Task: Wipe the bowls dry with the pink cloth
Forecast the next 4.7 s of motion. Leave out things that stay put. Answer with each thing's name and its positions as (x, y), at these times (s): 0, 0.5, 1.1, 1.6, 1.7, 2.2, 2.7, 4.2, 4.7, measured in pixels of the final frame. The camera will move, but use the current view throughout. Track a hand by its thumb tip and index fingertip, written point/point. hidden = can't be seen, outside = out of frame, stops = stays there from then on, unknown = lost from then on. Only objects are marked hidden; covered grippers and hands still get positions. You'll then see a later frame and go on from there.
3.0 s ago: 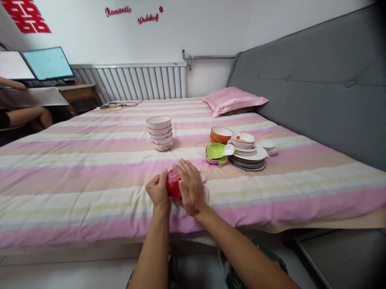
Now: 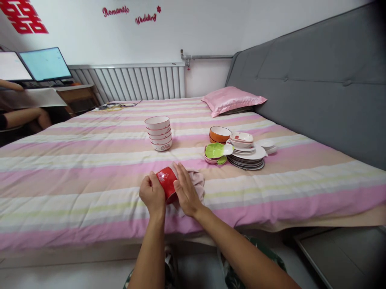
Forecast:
red bowl: (168, 183) (165, 184) (169, 184) (168, 183) (169, 183) (168, 179) (167, 182) (171, 180) (178, 177)
pink cloth: (195, 186) (195, 183) (195, 188) (193, 187) (193, 187) (193, 186) (193, 185) (198, 184) (193, 198)
left hand: (151, 173)/(157, 184) (151, 173)/(157, 185) (153, 172)/(159, 184) (149, 173)/(155, 185) (148, 173)/(154, 184) (174, 177)/(162, 168) (171, 194)/(156, 169) (179, 182)/(166, 169) (186, 187)/(167, 171)
right hand: (175, 182)/(175, 164) (164, 195)/(162, 173) (179, 176)/(170, 165) (184, 172)/(176, 163) (183, 172)/(175, 163) (183, 173)/(175, 163) (180, 173)/(171, 164) (174, 180)/(170, 164) (191, 164)/(182, 156)

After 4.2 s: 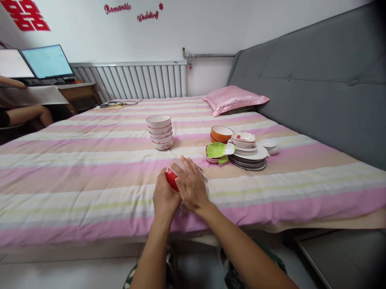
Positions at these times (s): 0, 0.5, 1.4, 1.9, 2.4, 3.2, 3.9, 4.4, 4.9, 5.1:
pink cloth: (199, 183) (194, 197) (199, 181) (200, 181) (194, 194) (193, 197) (192, 196) (194, 193) (192, 193) (190, 198)
left hand: (180, 181)/(167, 167) (187, 186)/(168, 169) (179, 184)/(166, 172) (181, 185)/(166, 172) (184, 187)/(166, 172) (184, 187)/(165, 172) (183, 188)/(162, 174) (182, 186)/(164, 166) (183, 185)/(162, 169) (187, 184)/(165, 168)
right hand: (175, 179)/(171, 163) (193, 163)/(183, 155) (173, 183)/(170, 165) (179, 176)/(172, 164) (189, 166)/(179, 158) (195, 164)/(184, 156) (192, 165)/(183, 157) (188, 167)/(179, 159) (187, 168)/(178, 158) (190, 167)/(181, 156)

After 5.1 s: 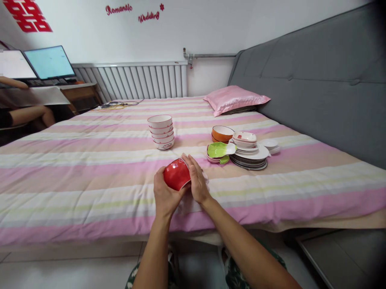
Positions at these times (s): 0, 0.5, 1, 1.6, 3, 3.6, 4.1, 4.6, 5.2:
red bowl: (177, 174) (186, 170) (181, 173) (179, 175) hidden (177, 179) (182, 174) (184, 173) (175, 181)
pink cloth: (192, 197) (197, 198) (193, 200) (192, 196) (190, 168) (194, 175) (196, 199) (197, 198) (192, 176)
left hand: (188, 183)/(166, 167) (196, 179)/(177, 163) (189, 181)/(175, 164) (187, 182)/(174, 167) (180, 179)/(176, 173) (182, 178)/(176, 173) (191, 184)/(173, 169) (191, 184)/(172, 169) (181, 180)/(174, 172)
right hand: (192, 166)/(183, 155) (200, 161)/(191, 152) (189, 169)/(184, 157) (185, 173)/(178, 160) (174, 180)/(166, 173) (179, 174)/(172, 165) (192, 162)/(184, 153) (198, 160)/(193, 152) (177, 178)/(169, 171)

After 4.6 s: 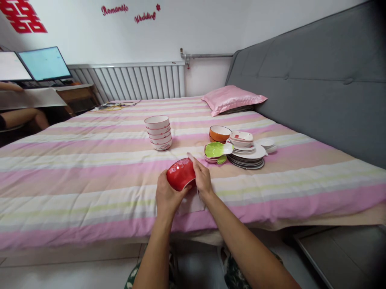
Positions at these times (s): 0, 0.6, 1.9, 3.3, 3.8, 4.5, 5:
red bowl: (181, 174) (172, 182) (170, 173) (176, 173) (176, 175) (171, 180) (176, 175)
pink cloth: (194, 198) (189, 177) (182, 167) (192, 196) (192, 197) (186, 179) (190, 193)
left hand: (188, 185)/(170, 170) (179, 181)/(171, 173) (178, 179)/(160, 170) (182, 182)/(161, 170) (183, 185)/(164, 170) (180, 186)/(168, 170) (185, 185)/(166, 170)
right hand: (194, 161)/(190, 152) (173, 179)/(166, 172) (181, 174)/(172, 168) (194, 165)/(190, 166) (191, 164)/(186, 158) (177, 175)/(169, 168) (188, 164)/(183, 157)

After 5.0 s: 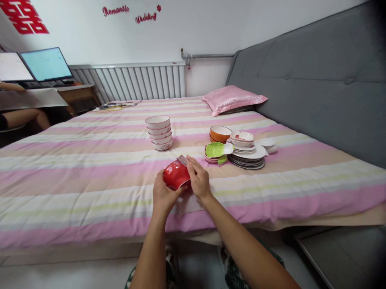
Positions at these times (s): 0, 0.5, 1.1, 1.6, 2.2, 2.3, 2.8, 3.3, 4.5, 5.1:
pink cloth: (191, 193) (192, 193) (187, 181) (186, 177) (186, 180) (187, 181) (190, 190) (187, 185) (189, 196) (190, 189)
left hand: (185, 185)/(167, 170) (184, 185)/(166, 170) (182, 191)/(170, 169) (183, 188)/(173, 164) (180, 188)/(173, 165) (181, 188)/(172, 165) (184, 186)/(170, 165) (179, 188)/(165, 165) (181, 185)/(162, 168) (179, 179)/(163, 170)
right hand: (189, 164)/(184, 156) (192, 163)/(187, 157) (185, 166)/(183, 160) (191, 162)/(183, 164) (183, 165)/(178, 164) (186, 163)/(179, 163) (192, 161)/(183, 163) (176, 173)/(181, 164) (183, 164)/(186, 171) (183, 167)/(184, 166)

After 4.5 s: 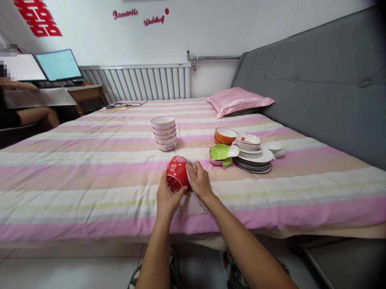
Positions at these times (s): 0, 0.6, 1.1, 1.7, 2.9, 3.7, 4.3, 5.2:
pink cloth: (194, 197) (195, 191) (192, 187) (195, 187) (192, 190) (191, 191) (196, 190) (190, 190)
left hand: (186, 186)/(167, 169) (184, 180)/(167, 171) (178, 175)/(165, 172) (182, 177)/(170, 169) (177, 173)/(170, 169) (171, 170)/(167, 169) (179, 175)/(174, 172) (171, 174)/(168, 179)
right hand: (189, 164)/(191, 172) (188, 168)/(189, 167) (183, 174)/(184, 167) (194, 162)/(189, 167) (183, 177)/(184, 173) (180, 186)/(180, 179) (187, 170)/(185, 169) (179, 187)/(179, 181)

